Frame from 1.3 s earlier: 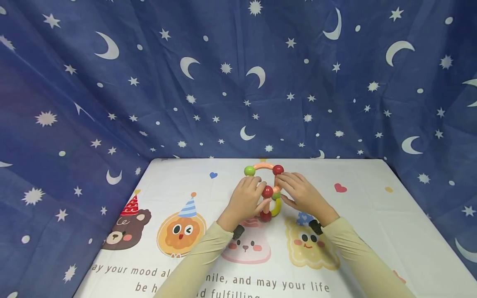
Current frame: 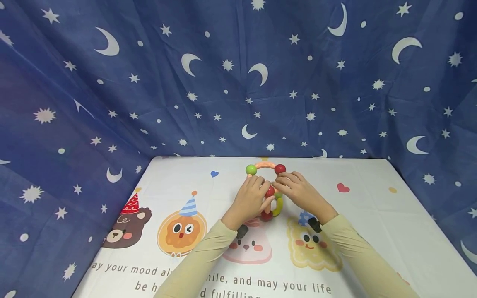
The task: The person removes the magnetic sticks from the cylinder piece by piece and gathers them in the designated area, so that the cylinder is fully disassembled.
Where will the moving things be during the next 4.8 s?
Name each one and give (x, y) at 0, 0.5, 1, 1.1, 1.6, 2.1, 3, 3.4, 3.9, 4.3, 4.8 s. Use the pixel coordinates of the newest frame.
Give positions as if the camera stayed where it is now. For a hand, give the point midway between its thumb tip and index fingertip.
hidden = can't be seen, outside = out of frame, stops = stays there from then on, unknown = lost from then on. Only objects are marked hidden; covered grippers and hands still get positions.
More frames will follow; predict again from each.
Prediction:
curved peach magnetic stick: hidden hidden hidden (278, 193) (279, 189) (280, 188) (313, 189) (323, 187) stops
right hand: (277, 187) (278, 190) (279, 188) (280, 187) (280, 184) (280, 187) (319, 191) (329, 188) stops

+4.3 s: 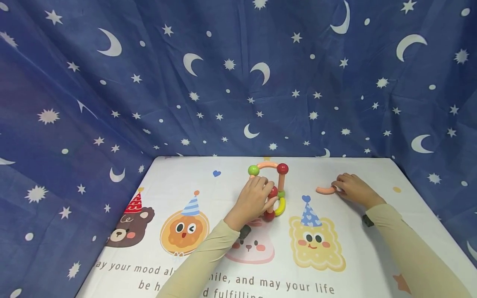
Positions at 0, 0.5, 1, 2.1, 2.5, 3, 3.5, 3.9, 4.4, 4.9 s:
red magnetic ball: (273, 192) (273, 192) (272, 191) (270, 192) (270, 193) (271, 193) (272, 195) (274, 195) (283, 192) (305, 192)
left hand: (273, 191) (273, 191) (274, 191) (263, 191) stops
right hand: (335, 190) (333, 188) (335, 184) (271, 193) (270, 195) (271, 194) (273, 195) (275, 194) (284, 192) (306, 192)

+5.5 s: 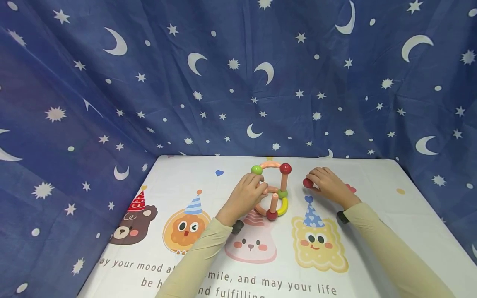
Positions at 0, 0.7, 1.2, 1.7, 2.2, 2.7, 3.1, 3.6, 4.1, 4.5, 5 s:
red magnetic ball: (308, 183) (294, 174) (297, 162) stops
left hand: (265, 190) (265, 190) (264, 190) (264, 189) (262, 189) (258, 182) (257, 180) (257, 174) stops
right hand: (308, 184) (297, 172) (296, 174) (284, 186) (266, 192) (265, 190) (269, 190) (267, 191) (271, 188) stops

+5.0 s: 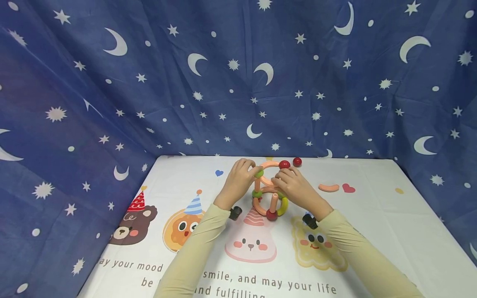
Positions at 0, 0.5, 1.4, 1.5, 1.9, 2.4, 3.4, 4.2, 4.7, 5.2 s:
curved peach magnetic stick: (267, 181) (267, 181) (276, 188) (282, 189) (309, 187) (329, 190) (330, 197) (331, 197) (337, 197) (337, 197)
right hand: (273, 185) (272, 184) (282, 190) (286, 190) (314, 191) (338, 193) (338, 197) (339, 194) (312, 179) (279, 168)

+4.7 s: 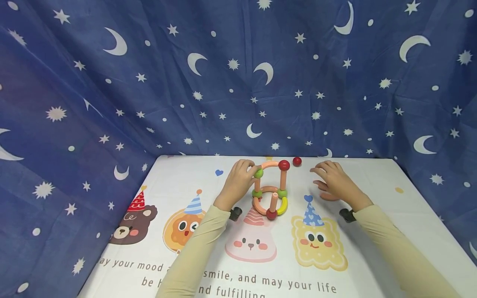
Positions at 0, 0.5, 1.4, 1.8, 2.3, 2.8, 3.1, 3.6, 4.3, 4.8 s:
red magnetic ball: (284, 165) (283, 165) (281, 166) (283, 165) (284, 167) (284, 169) (284, 170) (285, 172) (287, 172) (294, 170)
right hand: (311, 179) (279, 167) (276, 165) (277, 163) (278, 167) (278, 170) (282, 170) (284, 172) (287, 173) (295, 169)

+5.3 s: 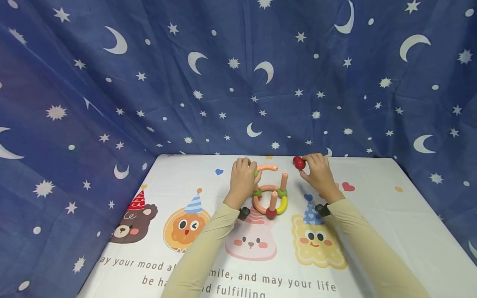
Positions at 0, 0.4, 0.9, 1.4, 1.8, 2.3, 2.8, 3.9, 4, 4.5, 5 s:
red magnetic ball: (300, 164) (292, 174) (277, 167) stops
right hand: (301, 165) (291, 175) (293, 168) (290, 160) (275, 170) (275, 165) (278, 165) (277, 171) stops

